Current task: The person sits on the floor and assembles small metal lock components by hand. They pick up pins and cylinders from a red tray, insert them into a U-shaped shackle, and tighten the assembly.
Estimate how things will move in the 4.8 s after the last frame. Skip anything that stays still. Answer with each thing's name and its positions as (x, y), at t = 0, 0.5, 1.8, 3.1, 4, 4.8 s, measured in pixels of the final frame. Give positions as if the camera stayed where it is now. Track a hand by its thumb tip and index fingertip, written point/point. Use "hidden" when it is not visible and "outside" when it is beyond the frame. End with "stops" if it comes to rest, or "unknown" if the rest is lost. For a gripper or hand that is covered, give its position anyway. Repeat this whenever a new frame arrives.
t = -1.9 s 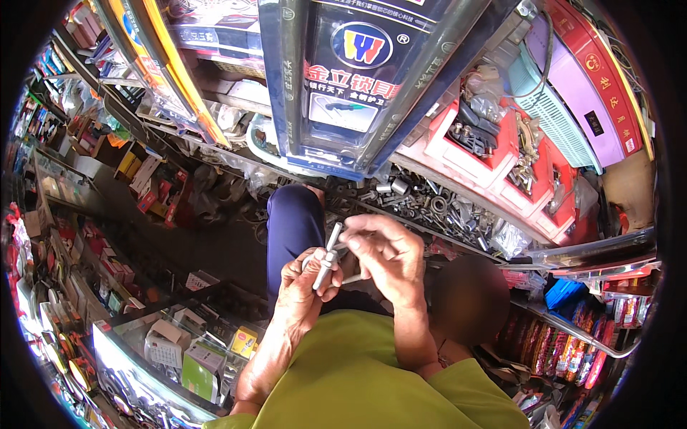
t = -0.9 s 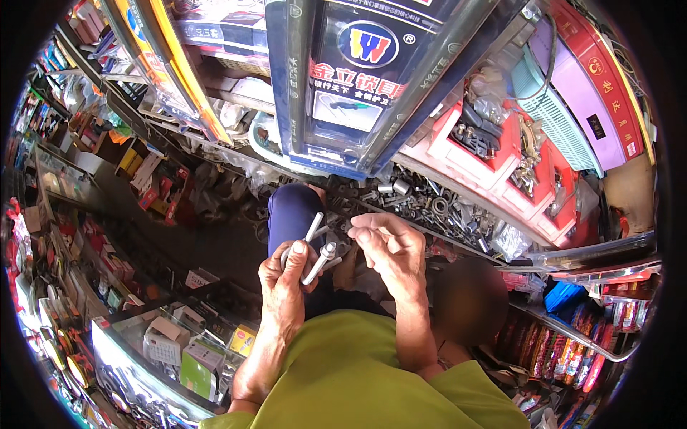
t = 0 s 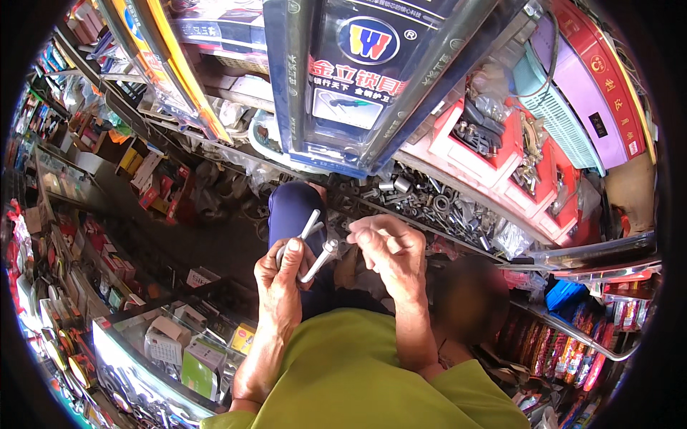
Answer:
second silver U-bolt: (312, 242) (311, 242) (298, 243) (295, 244) (299, 246) (304, 240)
small steel nut: (332, 247) (336, 247) (341, 238) (341, 234) (346, 238) (341, 235)
right hand: (354, 236)/(353, 229) (347, 247)/(345, 235) (340, 248)/(336, 221) (346, 239)/(338, 220) (350, 236)/(343, 218) (343, 235)/(334, 222)

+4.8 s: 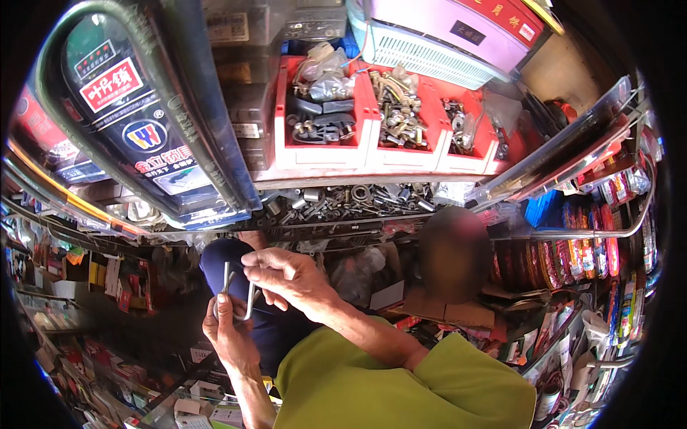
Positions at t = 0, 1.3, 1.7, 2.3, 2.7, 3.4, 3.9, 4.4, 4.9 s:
silver U-bolt: (238, 294) (334, 302) (312, 297) (306, 294) (269, 287) (265, 300) (256, 301) (261, 298) (289, 296)
second silver U-bolt: (230, 290) (321, 302) (301, 295) (292, 294) (253, 289) (253, 301) (245, 304) (250, 297) (255, 300)
small steel nut: (253, 273) (359, 281) (351, 275) (336, 264) (322, 267) (294, 274) (285, 276) hidden hidden
left hand: (219, 294)/(234, 306) (327, 299)/(330, 308) (307, 298)/(304, 305) (296, 293)/(300, 302) (257, 291)/(262, 294) (246, 297)/(260, 303) (236, 297)/(251, 307) (243, 295)/(257, 305) (254, 289)/(261, 302)
right hand: (253, 273)/(244, 265) (359, 279)/(360, 292) (334, 267)/(341, 279) (337, 264)/(325, 267) (288, 256)/(286, 259) (295, 277)/(285, 275) (291, 277)/(277, 275) (273, 298)/(269, 306) (276, 293)/(280, 308)

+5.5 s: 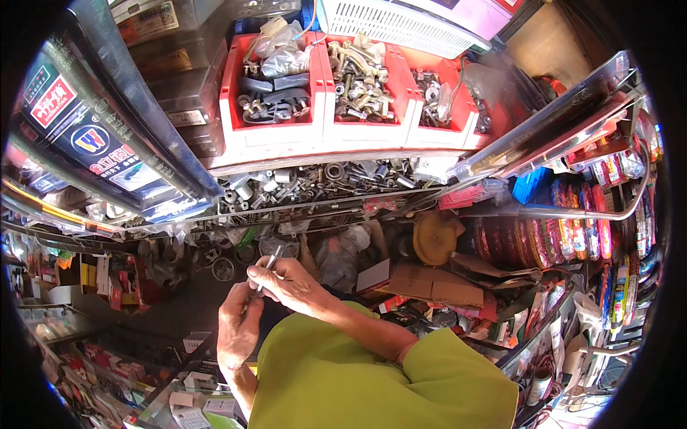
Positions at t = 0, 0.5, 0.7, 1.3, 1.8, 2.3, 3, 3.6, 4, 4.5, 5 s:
silver U-bolt: (266, 273) (225, 287) (211, 284) (246, 287) (236, 285) (236, 282) (215, 287) (220, 286) (225, 289) (220, 291) (223, 298)
second silver U-bolt: (249, 291) (245, 289) (246, 292) (288, 259) (353, 170) hidden hidden hidden hidden hidden hidden
small silver hex nut: hidden hidden hidden hidden hidden hidden hidden hidden hidden (345, 88) (376, 148)
left hand: (258, 298)/(261, 283) (212, 283)/(229, 296) (202, 284)/(217, 294) (228, 280)/(249, 287) (232, 281)/(241, 292) (233, 282)/(244, 292) (189, 287)/(210, 305) (190, 288)/(210, 307) (188, 290)/(214, 308) (183, 289)/(211, 299) (181, 294)/(211, 286)
right hand: (251, 269)/(256, 290) (263, 266)/(265, 260) (256, 290)/(258, 300) (303, 270)/(310, 272) (341, 167)/(350, 167) (316, 226)/(319, 222) (355, 90)/(358, 90) (344, 94)/(347, 93) (341, 92)/(352, 96) (345, 93)/(351, 87) (374, 154)/(354, 147)

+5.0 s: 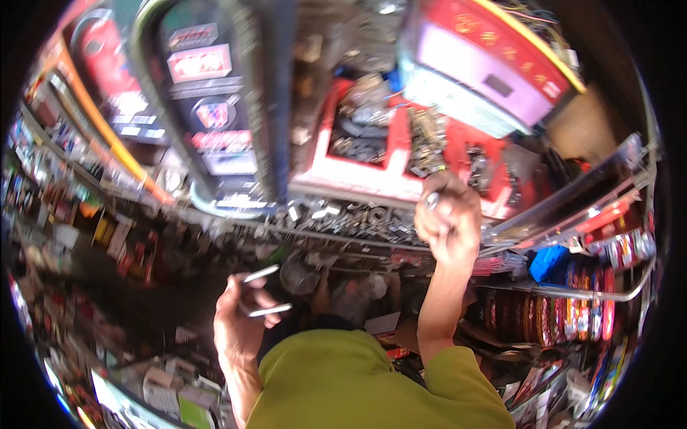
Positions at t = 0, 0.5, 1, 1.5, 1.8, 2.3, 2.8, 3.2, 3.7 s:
silver U-bolt: (261, 294) (272, 310) (270, 307) (278, 317) (277, 319) stops
small silver hex nut: (433, 199) (297, 284) (292, 280) (285, 286) (292, 282) (287, 293) (289, 300) stops
left hand: (222, 279)/(254, 281) (237, 290)/(263, 294) (243, 290)/(263, 294) (270, 297)/(286, 303) (273, 300)/(286, 299) (278, 304)/(286, 303) (283, 306)/(289, 305) stops
right hand: (430, 203)/(417, 195) (301, 283)/(296, 281) (295, 278)/(293, 279) (291, 290)/(287, 279) (297, 288)/(293, 275) (293, 298)/(290, 288) (290, 296)/(299, 297) (293, 291)/(300, 290) (291, 298)/(300, 296)

